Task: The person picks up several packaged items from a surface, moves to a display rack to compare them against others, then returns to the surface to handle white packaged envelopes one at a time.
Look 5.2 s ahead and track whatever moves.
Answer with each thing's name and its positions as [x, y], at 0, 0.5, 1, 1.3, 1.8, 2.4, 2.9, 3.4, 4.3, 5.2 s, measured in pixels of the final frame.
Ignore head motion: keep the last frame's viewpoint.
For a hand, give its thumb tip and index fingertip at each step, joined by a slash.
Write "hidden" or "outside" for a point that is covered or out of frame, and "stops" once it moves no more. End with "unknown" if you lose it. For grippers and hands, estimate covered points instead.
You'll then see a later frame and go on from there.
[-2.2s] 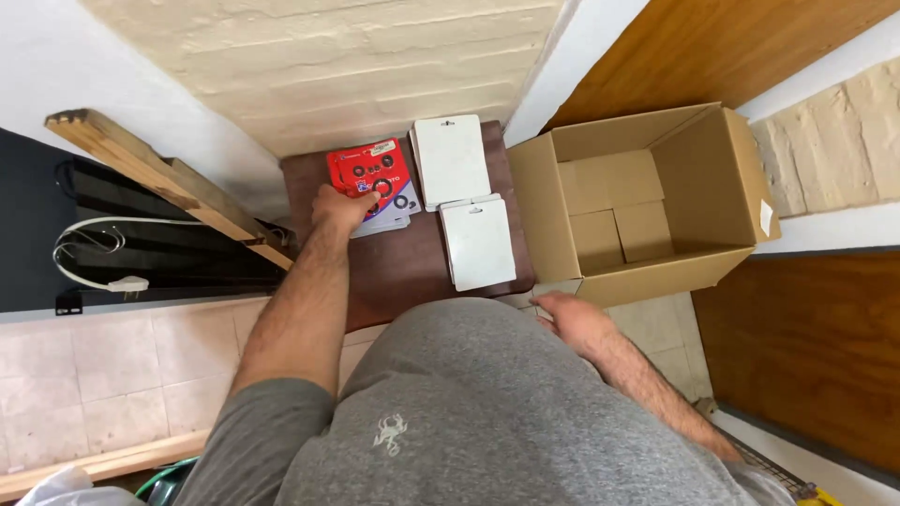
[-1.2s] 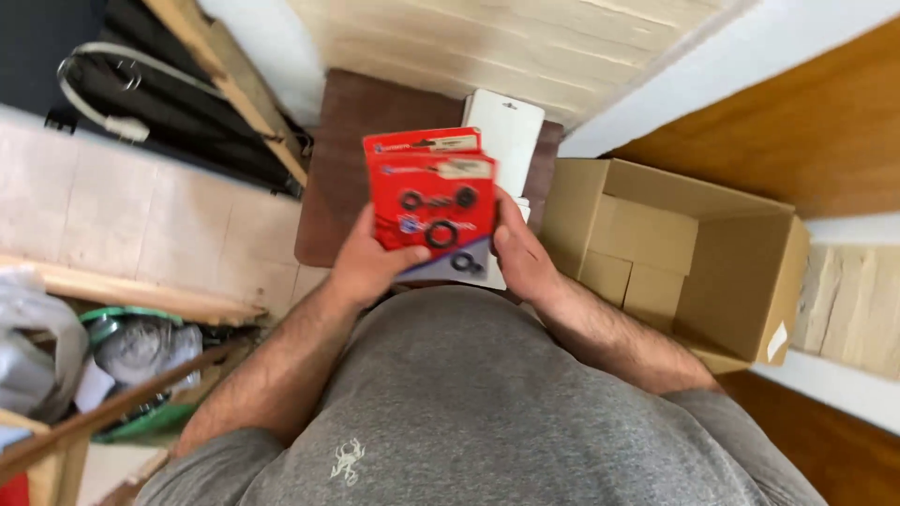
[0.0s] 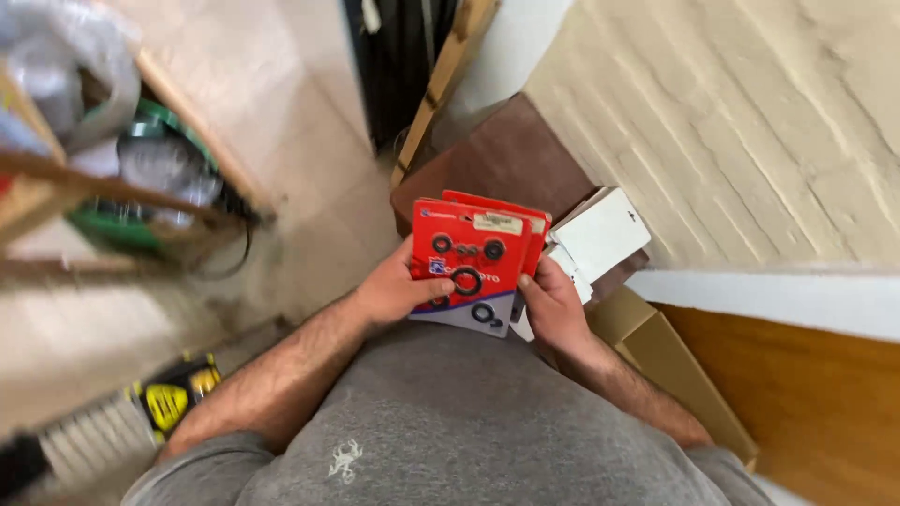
stack of red seal packs: [468, 267] [409, 356] outside outside outside outside outside outside outside outside
red seal blister pack: [532, 260] [492, 258] [395, 406] outside outside outside outside outside outside hidden
left hand: [460, 288]/[452, 245] [418, 379]/[399, 354] outside outside outside outside outside outside outside outside
right hand: [520, 278]/[509, 255] [517, 249]/[513, 236] [422, 341]/[418, 333] [350, 435]/[334, 425] [178, 478]/[180, 478] [123, 503]/[137, 484] outside outside outside outside

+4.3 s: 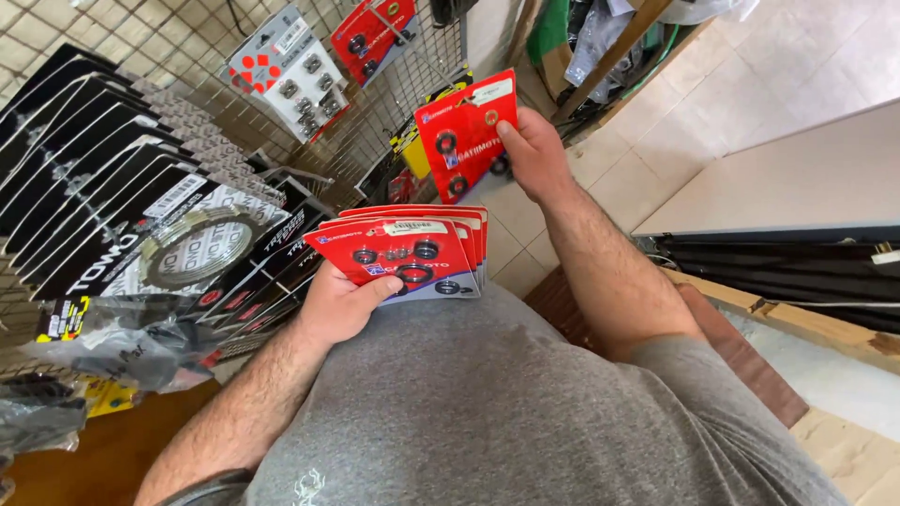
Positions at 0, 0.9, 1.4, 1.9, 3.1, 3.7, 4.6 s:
stack of red seal packs: [405, 257] [414, 230] [420, 234] [382, 249] [410, 235] [395, 232] [387, 237]
red seal blister pack: [471, 141] [395, 48] [395, 48] [395, 48] hidden hidden hidden
red seal blister pack: hidden hidden [513, 200] [487, 152] [388, 47] [388, 47] hidden
red seal blister pack: hidden hidden hidden hidden [482, 218] [489, 155] [387, 47]
left hand: [397, 281]/[396, 247] [412, 260]/[401, 221] [414, 263]/[411, 236] [384, 272]/[378, 242] [407, 261]/[404, 236] [396, 258]/[387, 228] [384, 262]/[381, 238]
right hand: [493, 121]/[489, 135] [494, 209]/[465, 181] [542, 210]/[537, 197] [526, 142]/[520, 135] [488, 228]/[471, 225] [534, 145]/[520, 154] [447, 65]/[459, 45]

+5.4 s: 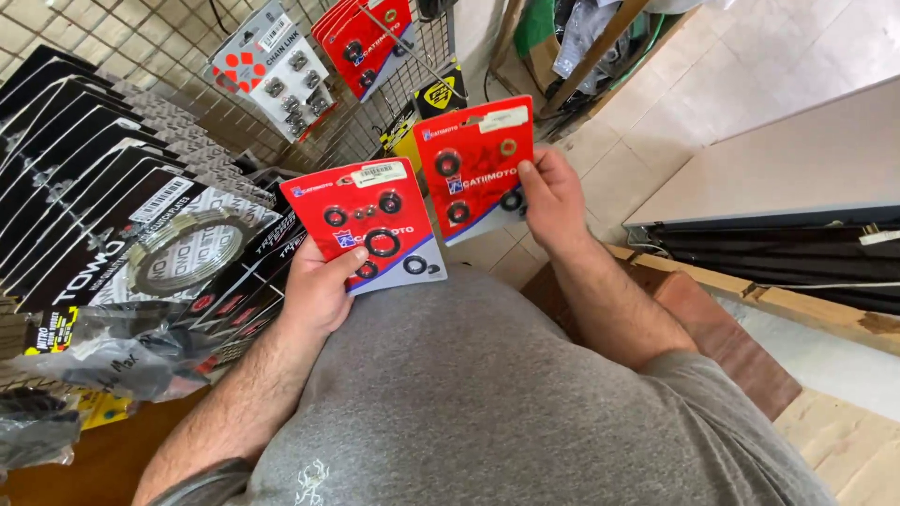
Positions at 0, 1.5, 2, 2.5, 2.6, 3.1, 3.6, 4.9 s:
stack of red seal packs: [370, 228] [385, 222] [462, 194] [478, 147] [475, 145] [401, 78] [361, 57] [361, 57]
red seal blister pack: [478, 169] [373, 39] [373, 39] [373, 39] [373, 39] hidden hidden hidden
left hand: [370, 253]/[355, 218] [370, 248]/[365, 225] [427, 237]/[431, 215] [396, 228]/[399, 216] [393, 227]/[395, 216] [390, 232]/[393, 225] [373, 257]/[377, 246] [635, 457]/[657, 432]
right hand: [525, 162]/[515, 169] [448, 133]/[439, 129] [497, 195]/[494, 193] [512, 146]/[507, 146] [508, 143]/[502, 142] [429, 64]/[433, 68] [453, 138]/[449, 137] [594, 500]/[595, 504]

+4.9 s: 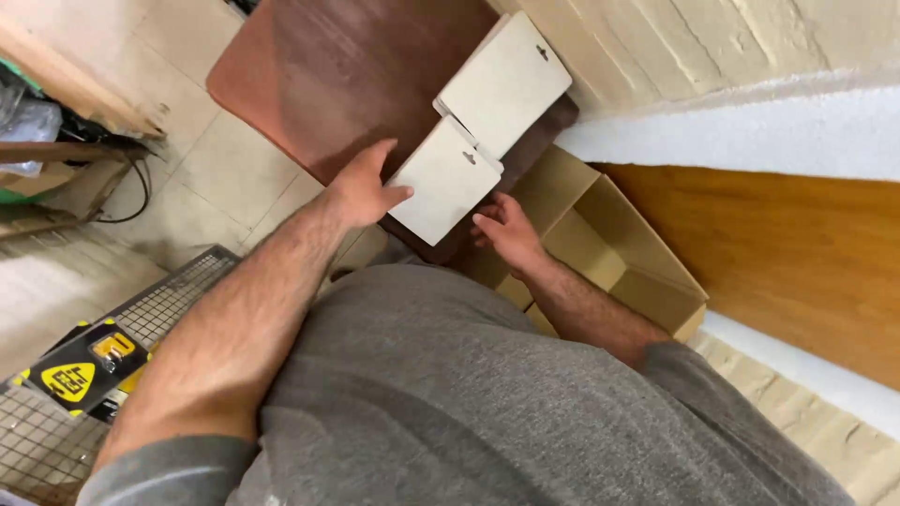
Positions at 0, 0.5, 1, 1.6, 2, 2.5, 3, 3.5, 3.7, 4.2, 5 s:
stack of white-backed packs: [443, 180] [431, 199] [368, 101] [337, 96] stops
red seal pack with white back: hidden hidden hidden [362, 136] [122, 266] [11, 487] [37, 484] outside outside stops
left hand: [410, 189]/[390, 141] [418, 227]/[400, 191] [341, 119]/[316, 82] [329, 171]/[289, 109] [135, 323]/[112, 305] outside outside outside [97, 498]/[85, 488] [168, 291]/[156, 262] [340, 159]/[328, 151]
right hand: [476, 218]/[496, 195] [447, 240]/[460, 199] [372, 151]/[379, 112] [373, 203]/[397, 150] [157, 334]/[133, 292] outside outside outside outside [359, 195]/[361, 163] [410, 176]/[424, 135]

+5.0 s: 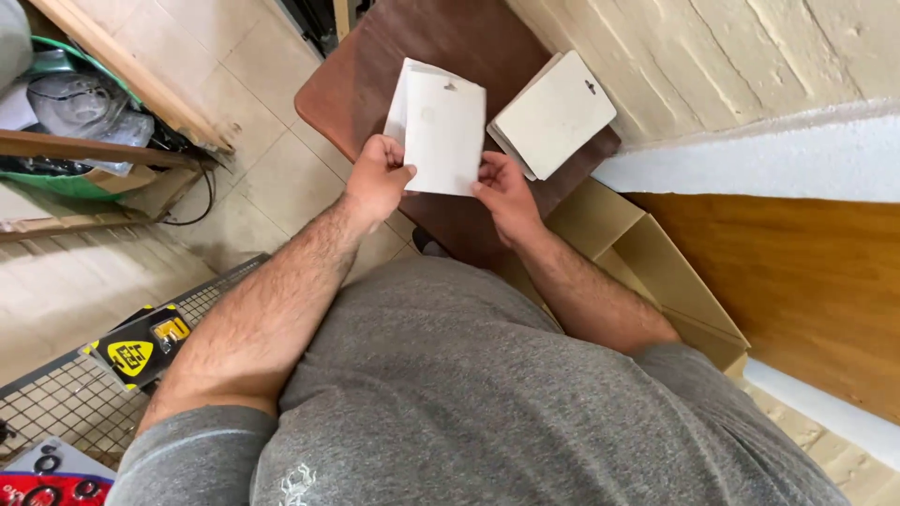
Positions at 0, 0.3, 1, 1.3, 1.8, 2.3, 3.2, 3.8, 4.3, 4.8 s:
red seal pack with white back: [444, 134] [445, 187] [213, 293] [122, 409] [118, 430] [61, 476] [57, 484] stops
red seal pack with white back: hidden hidden hidden hidden hidden hidden hidden [433, 129] [256, 191] [151, 370]
left hand: [413, 167]/[403, 160] [383, 216]/[367, 206] [185, 381]/[182, 375] [127, 494]/[124, 491] outside outside [358, 221]/[352, 186] [420, 182]/[396, 147] [233, 255]/[226, 225] [113, 459]/[120, 447]
right hand: [471, 187]/[486, 152] [487, 156]/[462, 144] [171, 317]/[159, 305] [55, 464]/outside [27, 478]/outside outside [447, 181]/[463, 147] [449, 171]/[453, 152] [289, 262]/[276, 232] [123, 388]/[76, 376]

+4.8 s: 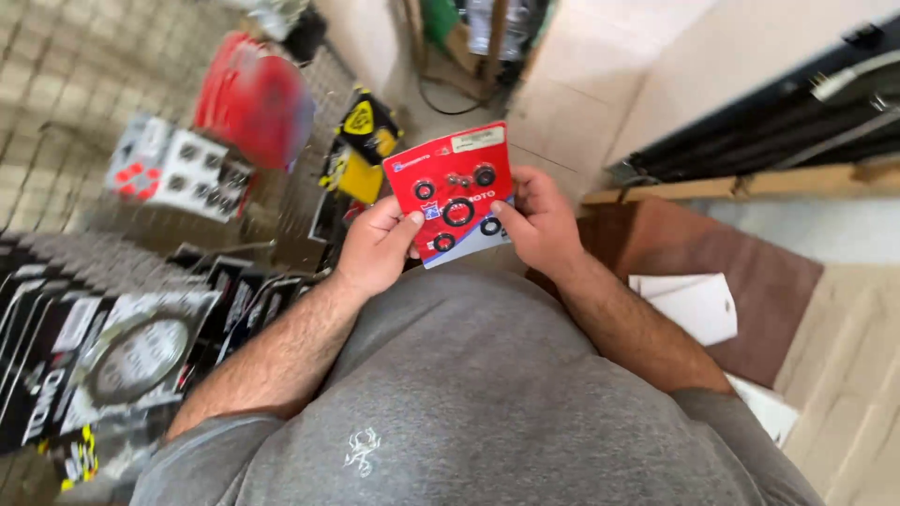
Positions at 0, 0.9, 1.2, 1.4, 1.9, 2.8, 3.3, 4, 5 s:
red seal pack with white back: [453, 195] [352, 164] [286, 119] [274, 117] [274, 117] [274, 117] [274, 117] [274, 117] hidden
red seal pack with white back: hidden hidden hidden hidden hidden [713, 335] [645, 248] [358, 163] [268, 112]
left hand: [417, 216]/[428, 217] [315, 188]/[327, 190] [275, 167]/[242, 146] [307, 184]/[258, 165] [542, 222]/[546, 209] [679, 331]/[677, 305] [615, 244]/[635, 228] [335, 184]/[342, 181] [282, 171]/[231, 142]
right hand: [493, 210]/[498, 176] [375, 152]/[359, 105] [303, 102]/[300, 65] [339, 127]/[335, 92] [608, 315]/[623, 304] [677, 358]/[715, 357] [669, 285]/[699, 278] [397, 154]/[386, 113] [302, 103]/[309, 86]

